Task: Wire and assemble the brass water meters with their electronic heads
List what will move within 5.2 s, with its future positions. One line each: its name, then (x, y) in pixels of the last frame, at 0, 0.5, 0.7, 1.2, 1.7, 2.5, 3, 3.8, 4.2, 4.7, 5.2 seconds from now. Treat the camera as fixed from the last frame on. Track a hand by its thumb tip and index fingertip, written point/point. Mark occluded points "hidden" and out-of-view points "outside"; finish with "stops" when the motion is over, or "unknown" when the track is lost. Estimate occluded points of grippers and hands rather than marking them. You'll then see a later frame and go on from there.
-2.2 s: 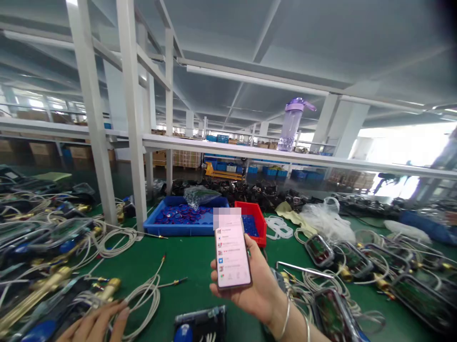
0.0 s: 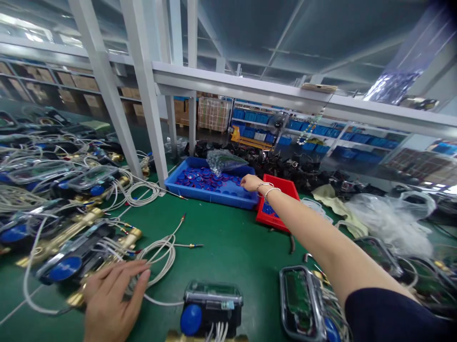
brass water meter with electronic head: (212, 314) (212, 314) (212, 314) (212, 314) (212, 314) (214, 322) (215, 323) (213, 325) (213, 325) (210, 331) outside
small seal with green wire: hidden hidden (233, 188) (242, 172) (218, 271) (214, 276) (212, 278) (211, 276) (210, 280) (218, 290) (228, 302)
right hand: (238, 187)/(239, 184) (227, 188)/(230, 185) (228, 186)/(231, 184) (240, 169)/(241, 173) (217, 276)/(220, 280) (215, 274)/(214, 278) (214, 274)/(213, 279) (212, 274)/(212, 278) (211, 276)/(210, 281) (211, 279)/(199, 273) (227, 281)/(226, 278)

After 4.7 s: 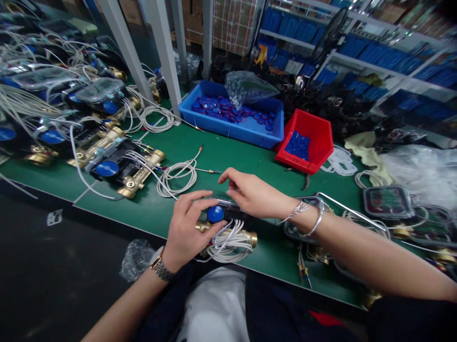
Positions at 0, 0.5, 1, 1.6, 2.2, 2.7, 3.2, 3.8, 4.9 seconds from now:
brass water meter with electronic head: (228, 221) (229, 225) (226, 216) (226, 216) (226, 216) (226, 216) (226, 216) (226, 216) (228, 241)
small seal with green wire: (237, 198) (247, 205) (260, 214) (253, 217) (252, 218) (251, 218) (251, 220) (248, 226) (238, 217)
left hand: (223, 220)/(217, 204) (213, 212)/(215, 214) (234, 222)/(233, 220) (240, 227)/(239, 233) (237, 229)/(238, 238) (235, 229)/(237, 238) (236, 230)/(237, 239) (240, 232)/(242, 236) (232, 220)/(241, 213)
right hand: (230, 190)/(220, 185) (247, 191)/(245, 190) (262, 221)/(258, 208) (259, 218)/(247, 211) (260, 219)/(247, 212) (259, 220)/(246, 213) (260, 221)/(246, 214) (251, 232)/(242, 219) (241, 217)/(238, 221)

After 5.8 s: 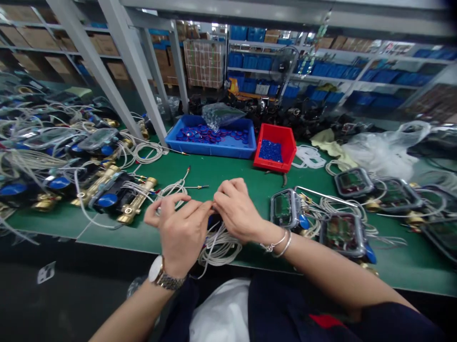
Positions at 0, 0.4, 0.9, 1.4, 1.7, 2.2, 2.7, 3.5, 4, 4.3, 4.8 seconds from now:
brass water meter with electronic head: (215, 223) (217, 223) (217, 222) (211, 222) (210, 222) (148, 203) (147, 188) (131, 188) (112, 182) (106, 177) (92, 168)
brass water meter with electronic head: (123, 198) (123, 198) (123, 198) (123, 198) (123, 198) (123, 198) (123, 198) (123, 198) (98, 190) (86, 188) (64, 177)
left hand: (210, 209)/(212, 203) (210, 209)/(212, 204) (211, 208)/(212, 207) (213, 217)/(212, 203) (209, 221)/(202, 210) (150, 206)/(123, 203) (152, 192)/(128, 189) (43, 189)/outside (38, 184)/outside (33, 181)/outside (20, 171)/outside
right hand: (215, 205)/(217, 212) (212, 205)/(215, 206) (214, 202)/(218, 210) (213, 202)/(216, 210) (224, 204)/(226, 208) (232, 228)/(231, 227) (190, 228)/(186, 204) (131, 218)/(141, 178) (102, 211)/(122, 172) (99, 206)/(117, 168) (86, 194)/(102, 158)

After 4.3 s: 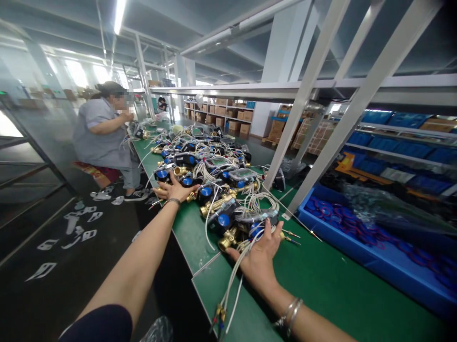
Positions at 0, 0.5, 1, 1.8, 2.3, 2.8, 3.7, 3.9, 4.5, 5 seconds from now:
brass water meter with electronic head: (257, 226) (242, 204) (236, 186) (243, 185) stops
brass water meter with electronic head: (226, 217) (218, 197) (215, 183) (221, 184) stops
brass water meter with electronic head: (170, 175) (170, 166) (169, 159) hidden hidden hidden hidden hidden hidden hidden
clear plastic bag of seals: (382, 204) (382, 204) (382, 204) (382, 204) (382, 204) (382, 204) (379, 200) (400, 190) outside outside
left hand: (198, 186)/(168, 175) (195, 176)/(167, 167) (192, 168)/(168, 160) unknown
right hand: (229, 246)/(268, 221) (221, 220)/(252, 198) (221, 201)/(245, 179) (239, 233)/(270, 201) unknown

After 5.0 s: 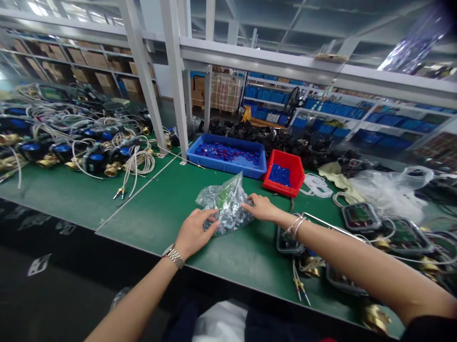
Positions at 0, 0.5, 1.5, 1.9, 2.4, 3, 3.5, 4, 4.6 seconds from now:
brass water meter with electronic head: (293, 242) (293, 242) (293, 242) (293, 242) (293, 242) (293, 242) (303, 244) (276, 234) (255, 229)
clear plastic bag of seals: (226, 206) (215, 204) (222, 198) (216, 191) (214, 191) (209, 175) (208, 182) stops
left hand: (219, 224)/(220, 213) (235, 207)/(234, 210) (232, 217)/(227, 222) (227, 229)/(222, 228) (223, 228)/(229, 219) (217, 189)/(218, 189) (329, 266)/(330, 228) (291, 249)/(305, 236) (268, 245)/(284, 224)
right hand: (241, 206)/(247, 202) (230, 195)/(232, 190) (239, 185)/(237, 172) (241, 173)/(243, 168) (231, 200)/(230, 192) (262, 168)/(264, 169) (362, 214)/(354, 217) (366, 263)/(357, 264) (311, 229)/(309, 235)

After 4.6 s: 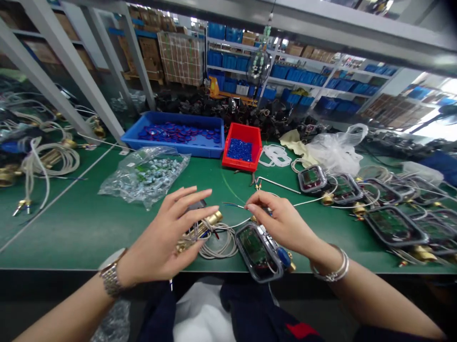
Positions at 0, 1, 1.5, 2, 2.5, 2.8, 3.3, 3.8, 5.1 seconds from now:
brass water meter with electronic head: (199, 219) (188, 219) (193, 213) (193, 212) (192, 211) (195, 210) (196, 206) stops
small seal with green wire: (244, 205) (203, 174) (197, 183) (210, 188) (213, 190) (215, 190) (220, 192) (216, 197) (215, 199)
left hand: (200, 237)/(216, 210) (184, 224)/(182, 205) (188, 216)/(192, 198) (187, 218)/(192, 197) (193, 202)/(198, 201) (202, 203)/(202, 204) (204, 212)/(205, 214) (204, 207)/(204, 214) (205, 210)/(204, 217)
right hand: (248, 208)/(247, 214) (202, 172)/(208, 174) (195, 180)/(197, 182) (197, 184)/(198, 187) (195, 189)/(186, 188) (201, 181)/(200, 181) (218, 191)/(215, 191) (217, 193)/(210, 197) (215, 195)/(210, 199)

